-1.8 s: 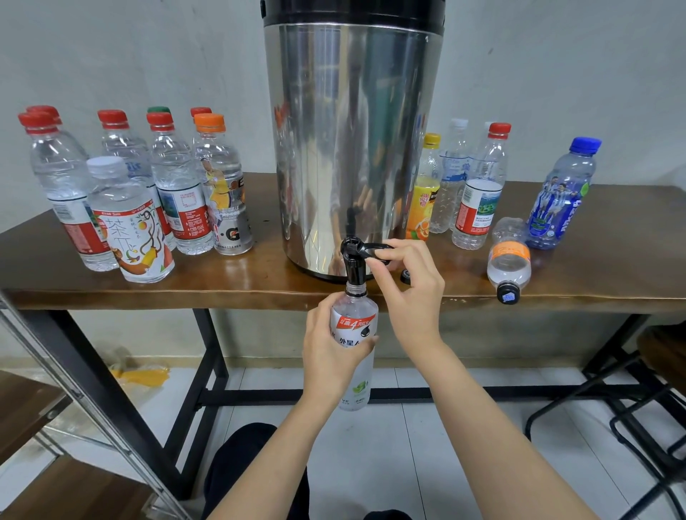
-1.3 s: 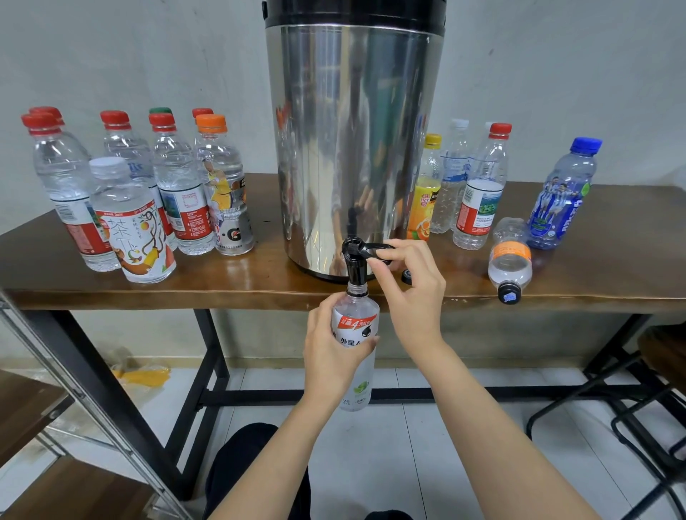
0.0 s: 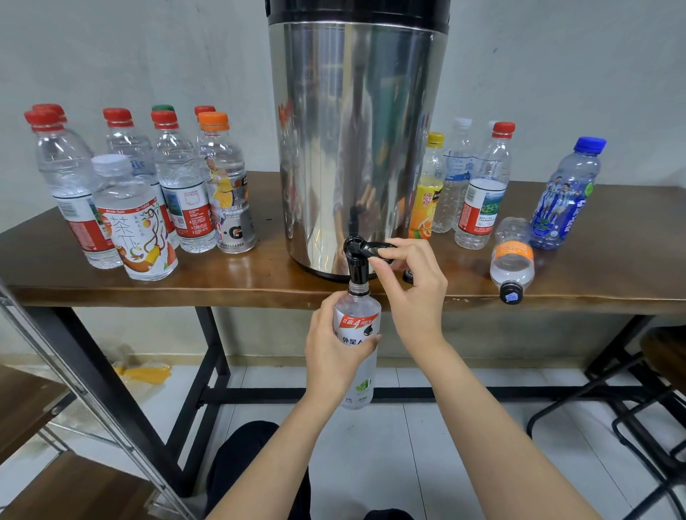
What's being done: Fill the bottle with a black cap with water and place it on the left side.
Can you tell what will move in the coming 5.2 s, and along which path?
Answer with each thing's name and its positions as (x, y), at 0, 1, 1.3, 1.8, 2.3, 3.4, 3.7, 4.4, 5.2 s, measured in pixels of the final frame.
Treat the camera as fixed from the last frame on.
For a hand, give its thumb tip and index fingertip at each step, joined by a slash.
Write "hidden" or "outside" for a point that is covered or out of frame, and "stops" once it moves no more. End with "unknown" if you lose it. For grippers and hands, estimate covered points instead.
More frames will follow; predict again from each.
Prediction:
black dispenser tap lever: (377, 249) (377, 250) (377, 249) (377, 249) (378, 249) (375, 254) (373, 255) (352, 227) (353, 226)
left hand: (381, 335)/(349, 293) (380, 336)/(349, 294) (380, 336)/(348, 294) (381, 334)/(349, 293) (380, 335)/(349, 292) (381, 336)/(349, 294) (382, 337)/(351, 295) (378, 339)/(348, 295) (386, 351)/(356, 306)
right hand: (379, 257)/(381, 254) (379, 257)/(381, 254) (378, 258)/(381, 254) (378, 257)/(380, 254) (378, 258)/(380, 254) (379, 261)/(376, 252) (379, 258)/(376, 249) (340, 211)/(339, 216) (404, 278)/(404, 268)

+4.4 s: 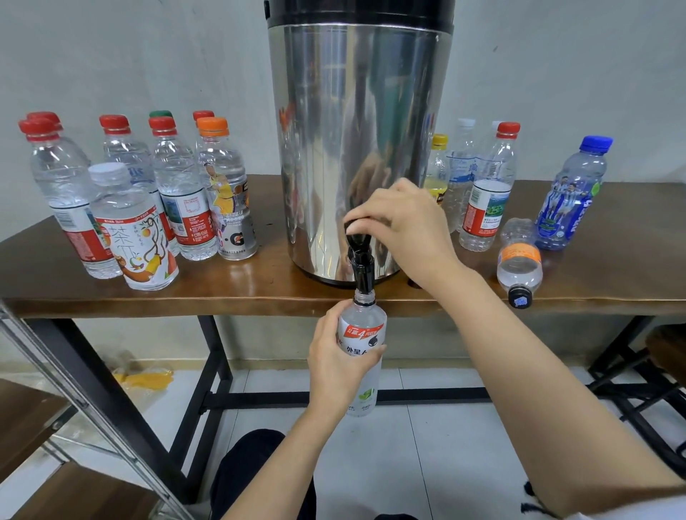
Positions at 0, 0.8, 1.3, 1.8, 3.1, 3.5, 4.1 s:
clear bottle with white lime-print label: (362, 352) (370, 358) (382, 362) (377, 369) (281, 343) (264, 341) (194, 226)
plain black bottle cap: (413, 283) (418, 277) (401, 290) (388, 301) (271, 276) (249, 275) (161, 137)
left hand: (385, 346)/(353, 302) (394, 359)/(362, 313) (409, 367)/(378, 311) (405, 368)/(374, 309) (304, 338)/(264, 284) (287, 337)/(243, 283) (213, 204)/(155, 159)
right hand: (345, 218)/(344, 223) (409, 283)/(409, 272) (404, 302)/(383, 281) (377, 314)/(373, 287) (255, 284)/(266, 259) (244, 277)/(233, 249) (251, 239)/(244, 208)

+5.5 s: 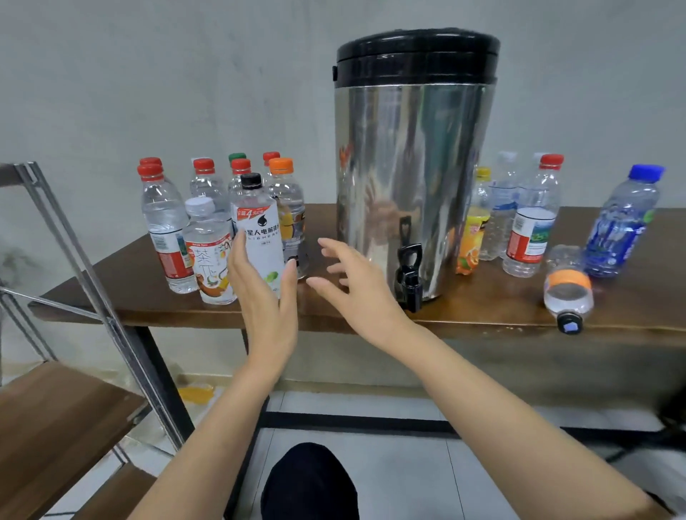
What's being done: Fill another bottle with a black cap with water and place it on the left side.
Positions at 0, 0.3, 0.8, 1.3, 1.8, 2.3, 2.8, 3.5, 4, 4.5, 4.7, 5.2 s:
clear bottle with orange label: (567, 281) (567, 281) (571, 283) (561, 295) (525, 342) (454, 378) (452, 363) (441, 367) (416, 366) (410, 367) stops
black bottle cap with blue sticker: (569, 322) (569, 322) (561, 325) (526, 304) (513, 266) (453, 305) (333, 279) hidden hidden (336, 296) stops
black dispenser tap lever: (409, 256) (409, 256) (409, 256) (409, 256) (409, 256) (409, 256) (409, 256) (409, 256) (409, 255) (405, 279) (403, 286) (391, 281)
left hand: (288, 258)/(240, 230) (427, 272)/(399, 231) (569, 319)/(542, 279) (549, 317)/(544, 283) (509, 262)/(518, 236) (444, 301)/(460, 276) (343, 274)/(333, 264) (378, 252)/(374, 228) (412, 260)/(421, 230) (397, 296)/(399, 283) (420, 303)/(403, 291) (387, 287)/(393, 283)
right hand: (310, 278)/(318, 237) (471, 267)/(462, 239) (616, 309)/(569, 263) (556, 318)/(546, 275) (501, 346)/(506, 284) (431, 378)/(444, 316) (422, 358)/(453, 309) (418, 359)/(445, 325) (394, 358)/(425, 319) (390, 358)/(421, 321) (391, 353)/(423, 319) (388, 347)/(423, 315)

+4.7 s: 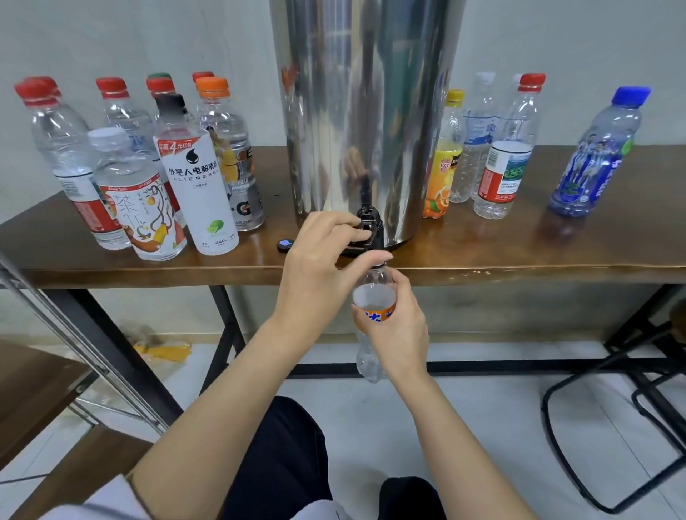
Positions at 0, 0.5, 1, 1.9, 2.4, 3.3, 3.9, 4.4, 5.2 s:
black dispenser tap lever: (359, 228) (347, 224) stops
left hand: (379, 247)/(360, 235) (341, 230)/(349, 226) (340, 228)/(349, 226) (338, 232)/(349, 230) stops

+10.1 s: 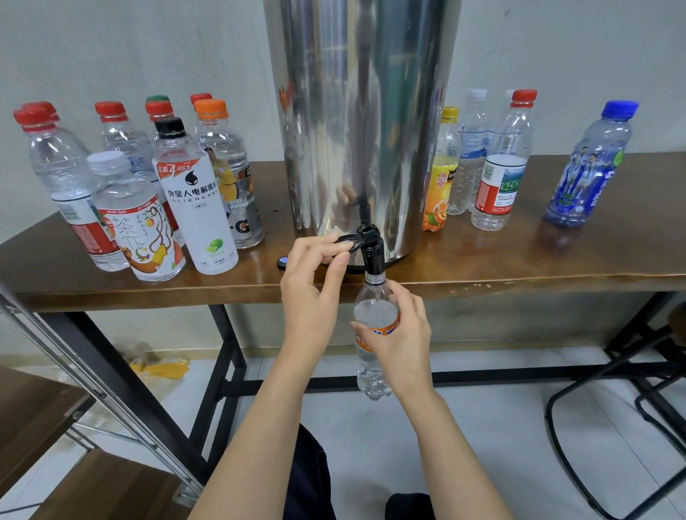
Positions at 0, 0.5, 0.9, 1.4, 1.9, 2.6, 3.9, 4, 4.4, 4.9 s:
clear bottle with orange label: (375, 331) (376, 332) (376, 333) (376, 333) (377, 332) (377, 335) (329, 350) (328, 350) (317, 352) (298, 343)
black bottle cap with blue sticker: (283, 263) (283, 263) (283, 263) (283, 263) (283, 263) (283, 263) (315, 278) (314, 278) (310, 273) (290, 263)
black dispenser tap lever: (347, 242) (348, 244) (346, 244) (348, 243) (366, 214) stops
left hand: (340, 255)/(350, 247) (347, 254)/(350, 245) (345, 256)/(349, 243) (342, 252)/(348, 241) (375, 205)/(379, 204) (286, 257)/(277, 244) (323, 284)/(321, 263) (320, 283)/(321, 262) (304, 263)/(321, 256) (289, 254)/(301, 236)
right hand: (351, 322)/(383, 278) (352, 326)/(382, 279) (352, 326)/(381, 281) (352, 327)/(381, 282) (353, 326)/(381, 280) (353, 328)/(381, 283) (301, 345)/(321, 286) (300, 343)/(320, 285) (289, 341)/(314, 279) (271, 334)/(293, 270)

